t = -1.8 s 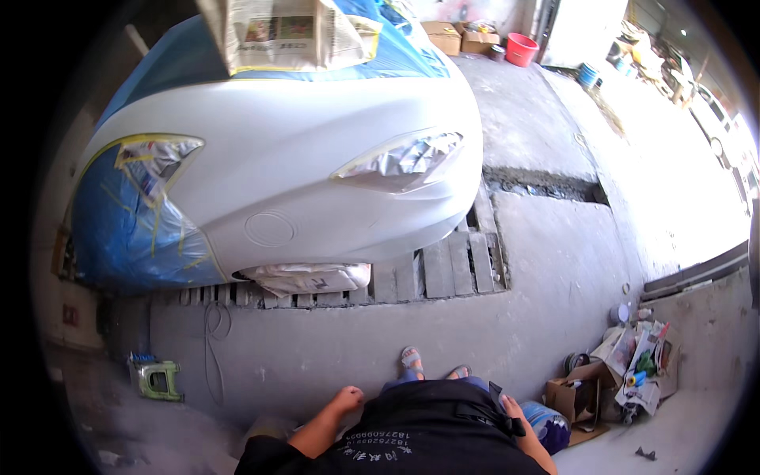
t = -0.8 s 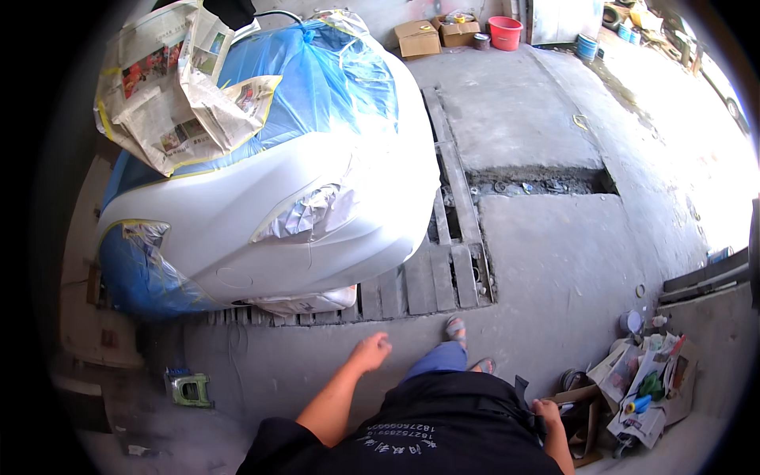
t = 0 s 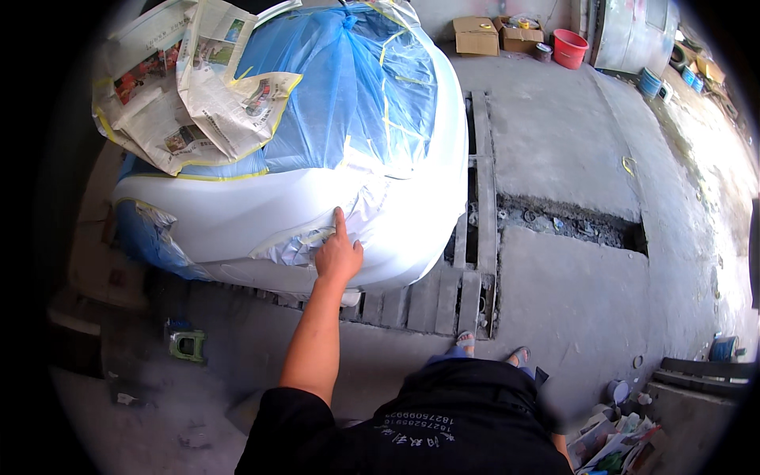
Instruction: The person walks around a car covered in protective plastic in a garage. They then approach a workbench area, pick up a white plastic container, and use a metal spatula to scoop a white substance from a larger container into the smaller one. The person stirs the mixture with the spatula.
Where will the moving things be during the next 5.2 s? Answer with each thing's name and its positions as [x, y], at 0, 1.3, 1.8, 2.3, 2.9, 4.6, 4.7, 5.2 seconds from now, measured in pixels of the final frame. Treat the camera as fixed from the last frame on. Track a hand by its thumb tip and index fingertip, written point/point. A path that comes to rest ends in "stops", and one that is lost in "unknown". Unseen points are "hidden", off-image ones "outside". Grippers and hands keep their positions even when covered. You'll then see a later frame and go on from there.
left hand: [357, 245]/[334, 210] [364, 240]/[345, 207] [468, 330]/[462, 311] [489, 358]/[482, 364] [555, 267]/[549, 271] [607, 284]/[591, 286] [607, 283]/[591, 285] [605, 278]/[590, 285]
right hand: [543, 409]/[546, 406] [553, 397]/[554, 393] [574, 385]/[575, 380] [631, 340]/[628, 341] [655, 317]/[651, 321] [633, 280]/[636, 278] [632, 278]/[635, 277] [637, 270]/[641, 268]

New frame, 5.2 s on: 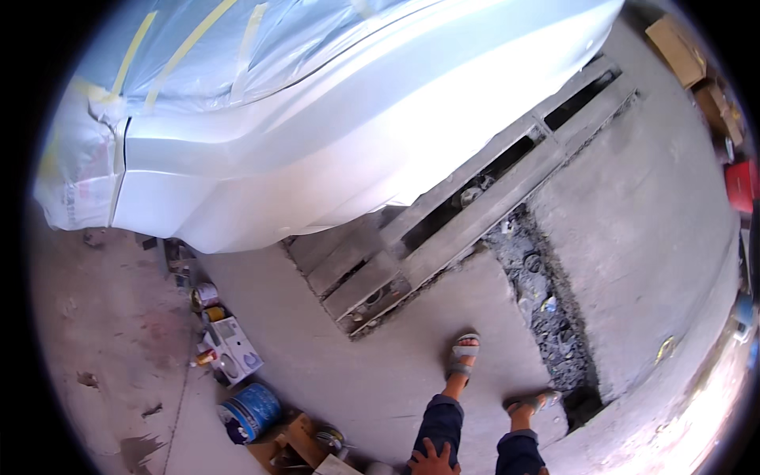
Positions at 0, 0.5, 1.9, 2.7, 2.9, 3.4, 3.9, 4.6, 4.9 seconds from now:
left hand: [461, 465]/[448, 444] [462, 462]/[449, 442] [542, 465]/[528, 451] [694, 319]/[685, 324] [733, 256]/[726, 260] [743, 225]/[739, 230] [723, 202]/[719, 200] [728, 114]/[733, 127] unknown
right hand: [515, 472]/[525, 469] outside [610, 474]/outside [721, 377]/[713, 386] [724, 362]/[721, 358] [754, 278]/[751, 276] [752, 211]/[751, 211] unknown

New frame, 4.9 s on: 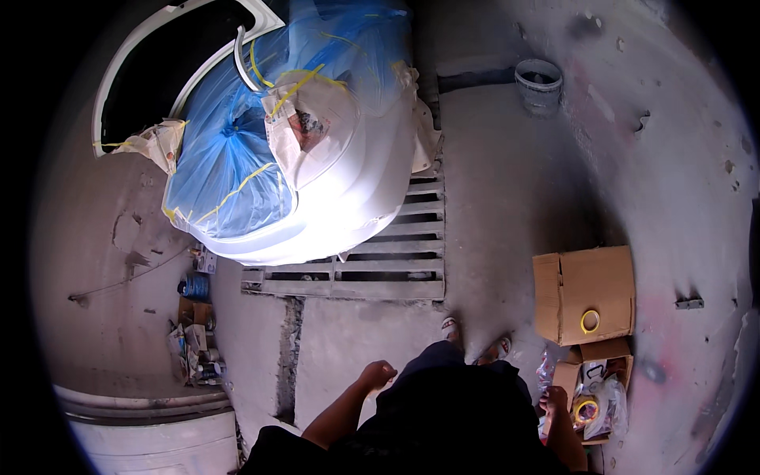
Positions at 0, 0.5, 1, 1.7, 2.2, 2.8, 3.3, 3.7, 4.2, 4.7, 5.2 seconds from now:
left hand: [395, 372]/[391, 375] [392, 363]/[391, 366] [395, 298]/[397, 300] [455, 326]/[451, 317] [486, 326]/[472, 318] [479, 322]/[466, 315] [476, 327]/[466, 325] [472, 323]/[463, 323] unknown
right hand: [546, 389]/[548, 391] [540, 371]/[542, 372] [537, 334]/[537, 334] [522, 315]/[524, 308] [514, 319]/[525, 305] [515, 313]/[524, 304] [432, 211]/[440, 192] [394, 194]/[404, 170] [387, 197]/[398, 170] stops

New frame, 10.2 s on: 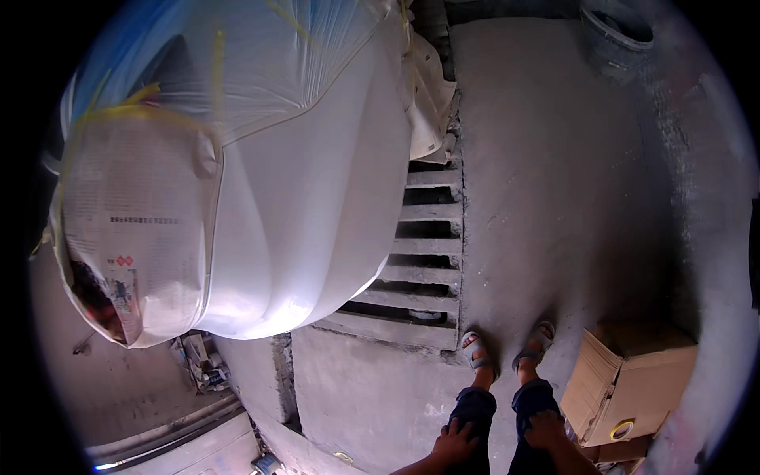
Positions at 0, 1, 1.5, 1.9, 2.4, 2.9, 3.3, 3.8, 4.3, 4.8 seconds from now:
left hand: [475, 442]/[470, 425] [470, 464]/[472, 453] outside outside outside outside outside outside outside outside
right hand: [527, 431]/[533, 420] [592, 422]/[592, 418] [583, 428]/[585, 416] [551, 450]/[558, 441] [530, 436]/[532, 428] [488, 417]/[487, 413] [419, 431]/[422, 425] outside outside [208, 470]/[211, 466]

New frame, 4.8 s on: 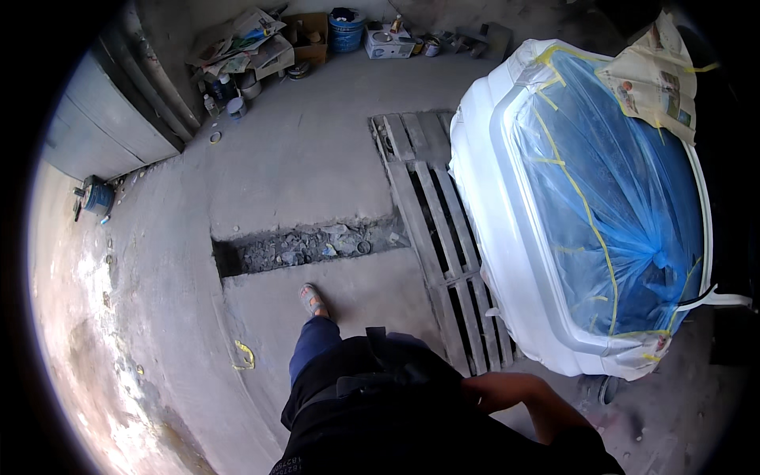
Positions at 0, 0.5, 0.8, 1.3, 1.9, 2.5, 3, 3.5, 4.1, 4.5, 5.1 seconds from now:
left hand: [312, 410]/[317, 409] [254, 315]/[262, 318] [248, 258]/[255, 264] [243, 150]/[249, 158] [287, 29]/[288, 35] outside outside outside [521, 16]/[518, 18] [545, 23]/[543, 23] [539, 40]/[538, 41]
right hand: [474, 413]/[466, 404] [426, 345]/[416, 340] [427, 190]/[421, 196] [399, 71]/[397, 80] [386, 24]/[387, 28] [441, 9]/[441, 14] [465, 7]/[464, 10] [493, 17]/[490, 20] [538, 48]/[538, 50] [529, 73]/[528, 75] [585, 86]/[584, 87]

